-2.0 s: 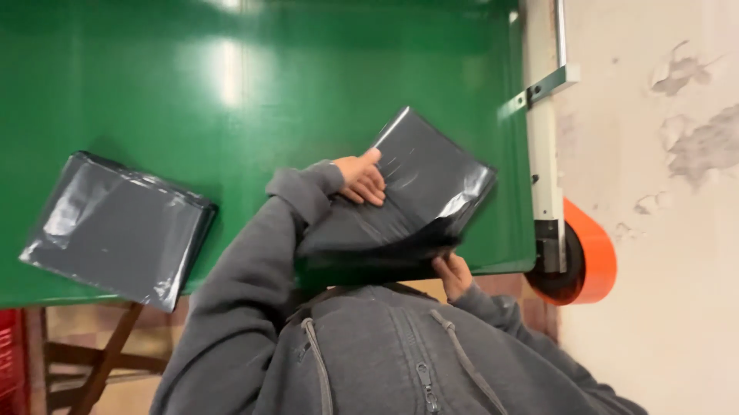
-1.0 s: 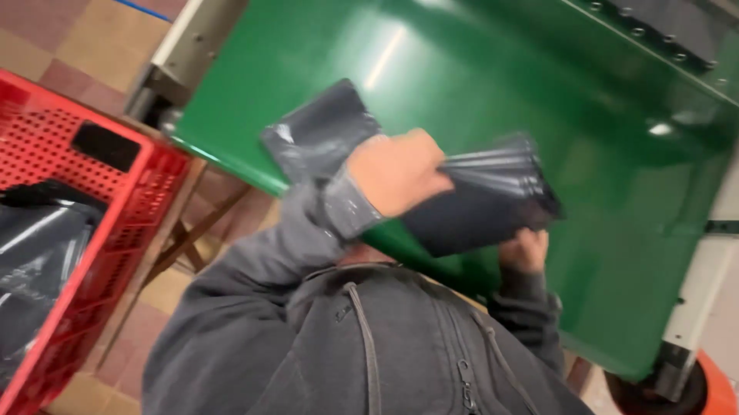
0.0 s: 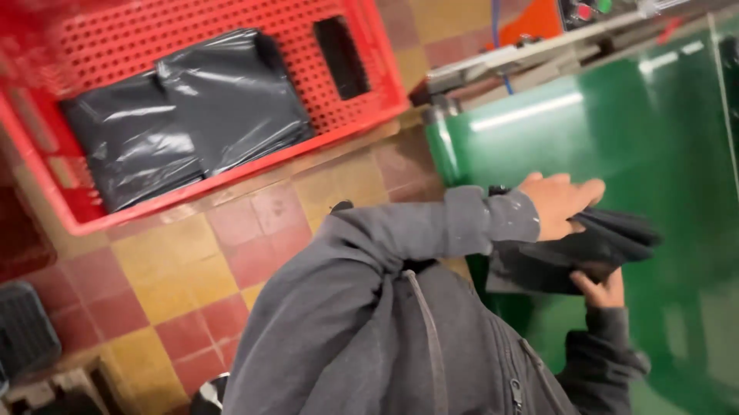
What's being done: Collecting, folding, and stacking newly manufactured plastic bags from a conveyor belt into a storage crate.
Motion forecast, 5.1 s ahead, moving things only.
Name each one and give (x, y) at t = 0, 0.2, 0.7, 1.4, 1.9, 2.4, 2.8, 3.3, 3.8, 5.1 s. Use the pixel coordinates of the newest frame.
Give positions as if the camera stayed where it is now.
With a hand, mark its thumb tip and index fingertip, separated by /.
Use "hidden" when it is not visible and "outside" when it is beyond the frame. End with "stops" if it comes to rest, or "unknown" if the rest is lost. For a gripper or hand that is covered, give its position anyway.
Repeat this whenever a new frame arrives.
black plastic bag bundle: (572, 251) (448, 117) (124, 36) (138, 86) (123, 107) (123, 107) (123, 107) (123, 107) (123, 107) hidden
black smartphone: (341, 58) (341, 58) (341, 58) (350, 23) (339, 40) (312, 41) stops
black plastic bag bundle: hidden hidden hidden hidden hidden (631, 99) (631, 99) (556, 196) (608, 231) (662, 165)
left hand: (569, 211)/(576, 190) (435, 82)/(440, 46) outside (165, 65)/(134, 35) (293, 135)/(305, 131) (450, 213)/(446, 206) (432, 175)/(430, 186) (400, 215)/(393, 211) (577, 296)/(578, 286) (525, 104)/(513, 101)
right hand: (566, 264)/(587, 245) (463, 163)/(469, 142) (171, 82)/(174, 71) (325, 26)/(358, 5) (307, 29)/(346, 8) (462, 283)/(450, 294) (436, 357)/(435, 347) (411, 272)/(446, 247) (513, 324)/(535, 310) (653, 239)/(653, 245)

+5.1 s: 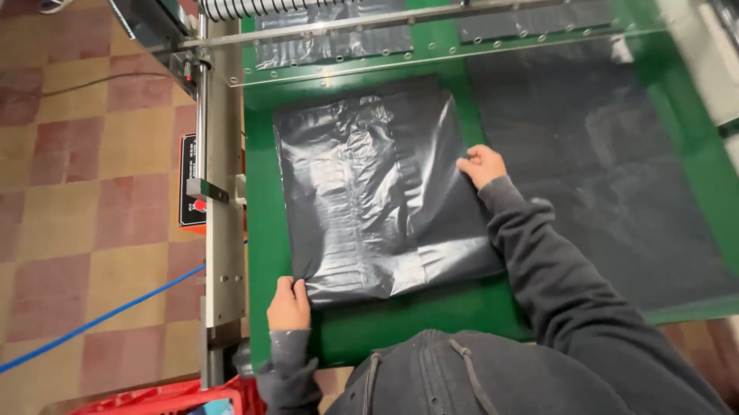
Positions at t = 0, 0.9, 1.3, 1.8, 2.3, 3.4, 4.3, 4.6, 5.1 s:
black plastic bag bundle: (379, 194) (373, 176) (383, 203) (392, 237) (400, 271) (370, 276) stops
black plastic bag bundle: (600, 179) (600, 179) (600, 179) (600, 179) (600, 179) (505, 175) (494, 150) (497, 160) (503, 169)
left hand: (301, 283)/(296, 288) (391, 197)/(390, 177) (279, 168)/(309, 168) (335, 318)/(326, 297) (347, 269)/(350, 265) (501, 187)/(490, 173) (485, 209)/(478, 210) (478, 215)/(466, 227) (571, 144)/(554, 136)
right hand: (458, 167)/(465, 164) (400, 107)/(399, 88) (452, 208)/(446, 199) (456, 277)/(445, 268) (436, 313)/(429, 307) (599, 160)/(601, 120) (554, 31)/(559, 25) (551, 35)/(555, 30) (553, 60)/(555, 41)

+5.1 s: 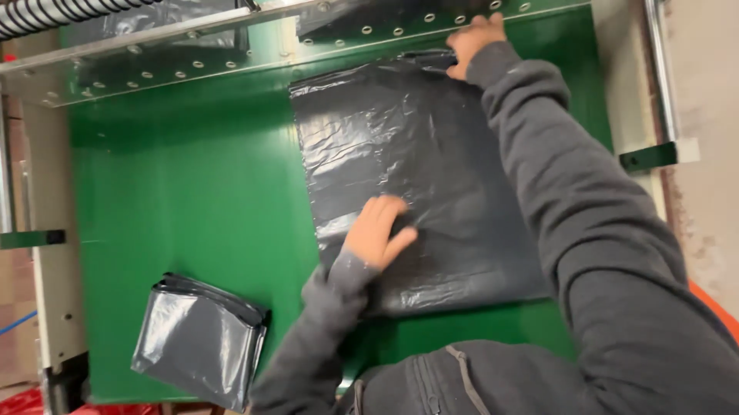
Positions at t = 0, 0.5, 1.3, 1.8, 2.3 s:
black plastic bag bundle: (416, 184) (442, 241) (469, 310) (504, 298) (319, 358)
left hand: (404, 221)/(394, 203) (310, 210)/(338, 211) (418, 296)/(438, 317) (426, 295)/(413, 287) outside/(211, 405)
right hand: (443, 72)/(450, 43) (525, 287)/(514, 281) (513, 368)/(506, 363) (537, 333)/(536, 335) (379, 353)/(382, 329)

